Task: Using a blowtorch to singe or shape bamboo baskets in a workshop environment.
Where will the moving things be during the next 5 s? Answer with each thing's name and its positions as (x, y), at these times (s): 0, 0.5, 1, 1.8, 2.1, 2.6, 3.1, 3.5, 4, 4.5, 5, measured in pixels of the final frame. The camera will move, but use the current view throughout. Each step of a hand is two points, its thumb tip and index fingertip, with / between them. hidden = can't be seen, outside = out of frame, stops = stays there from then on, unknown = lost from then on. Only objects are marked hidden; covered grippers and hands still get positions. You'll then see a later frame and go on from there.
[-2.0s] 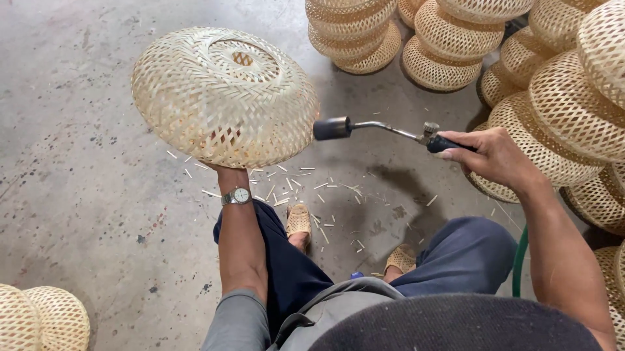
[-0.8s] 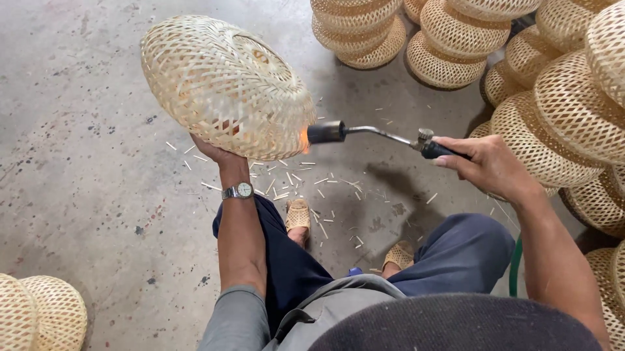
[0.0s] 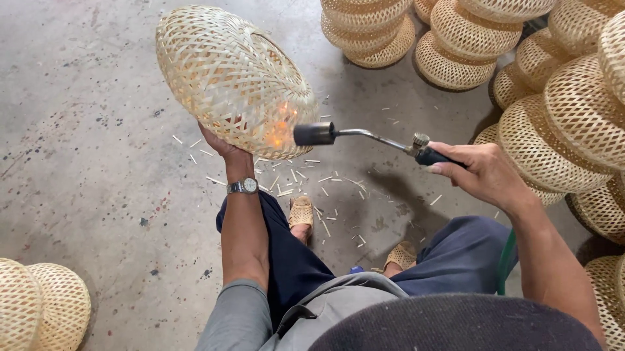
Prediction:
round woven bamboo basket: (237, 83) (250, 82) (256, 88) (279, 106) (288, 111) (297, 117) (293, 108) (290, 107) (282, 105) (273, 105) (261, 106)
gas blowtorch with black handle and green hose: (379, 139) (393, 98) (405, 86) (416, 34) (410, 32) (443, 53) (423, 66) (405, 79) (396, 87) (378, 117) (379, 126)
left hand: (197, 115)/(209, 92) (204, 113)/(218, 94) (220, 130)/(237, 114) (228, 118)/(246, 112) (234, 113)/(253, 106) (245, 116)/(260, 108) (245, 111)/(259, 104) (242, 108)/(260, 108) (236, 106)/(252, 101) (227, 106)/(242, 98) (215, 115)/(223, 98)
right hand: (434, 170)/(428, 146) (447, 132)/(442, 106) (453, 127)/(452, 102) (477, 73)/(475, 51) (482, 67)/(478, 45) (499, 83)/(494, 75) (491, 96)/(484, 80) (472, 111)/(466, 92) (452, 123)/(447, 97) (437, 143)/(428, 118) (438, 154)/(430, 131)

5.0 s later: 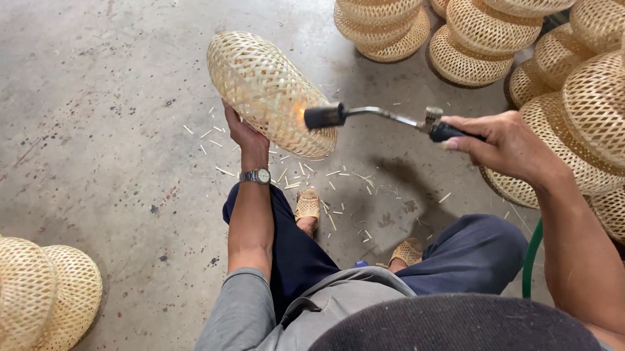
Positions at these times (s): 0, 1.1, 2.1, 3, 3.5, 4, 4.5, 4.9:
round woven bamboo basket: (271, 95) (266, 88) (248, 84) (304, 130) (293, 114) (304, 120) (270, 106) (257, 102)
gas blowtorch with black handle and green hose: (391, 116) (395, 98) (436, 116) (420, 69) (429, 114) (406, 74) (393, 138) (395, 131)
left hand: (226, 103)/(233, 86) (222, 106)/(231, 86) (232, 108)/(250, 92) (256, 123)/(273, 116) (248, 122)/(268, 125) (258, 118)/(274, 110) (228, 117)/(241, 100) (214, 126)/(231, 114)
right hand: (450, 147)/(443, 123) (443, 139)/(441, 113) (483, 153)/(473, 142) (486, 95)/(476, 80) (480, 144)/(473, 133) (459, 109)/(454, 89) (450, 161)/(439, 143) (456, 156)/(447, 139)

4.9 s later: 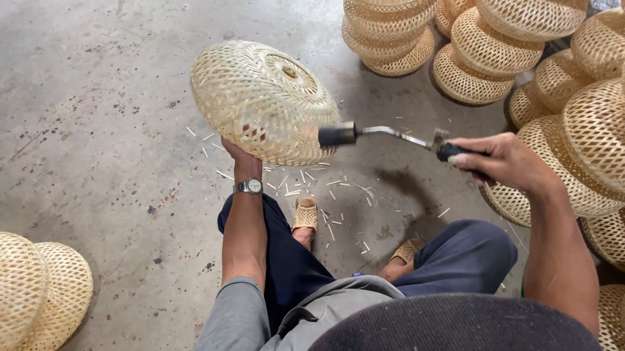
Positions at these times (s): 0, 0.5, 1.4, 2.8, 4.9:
round woven bamboo basket: (266, 102) (294, 113) (253, 77) (175, 231) outside
gas blowtorch with black handle and green hose: (400, 136) (427, 94) (417, 80) (378, 93) hidden
left hand: (222, 123)/(240, 113) (244, 110)/(256, 100) (288, 131)/(279, 130) (210, 207)/(169, 207) outside
right hand: (458, 162)/(451, 146) (473, 131)/(470, 121) (451, 122)/(453, 101) (420, 128)/(422, 116) unknown

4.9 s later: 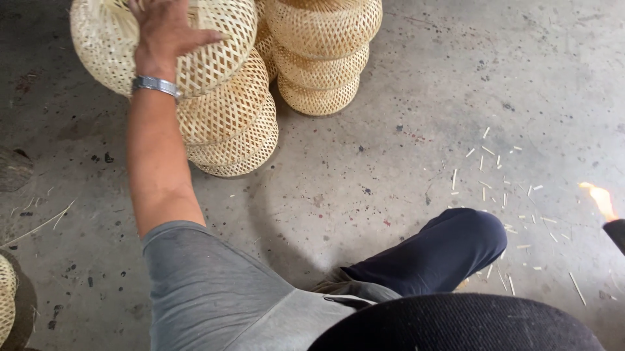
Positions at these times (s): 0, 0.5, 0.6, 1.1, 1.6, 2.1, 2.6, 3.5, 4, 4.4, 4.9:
round woven bamboo basket: (164, 34) (188, 18) (188, 18) hidden hidden hidden hidden hidden hidden hidden hidden
left hand: (222, 39)/outside (391, 176)/(406, 140) (411, 203)/(427, 171) (534, 300)/(569, 297) outside outside outside (624, 299)/(619, 313) outside outside outside

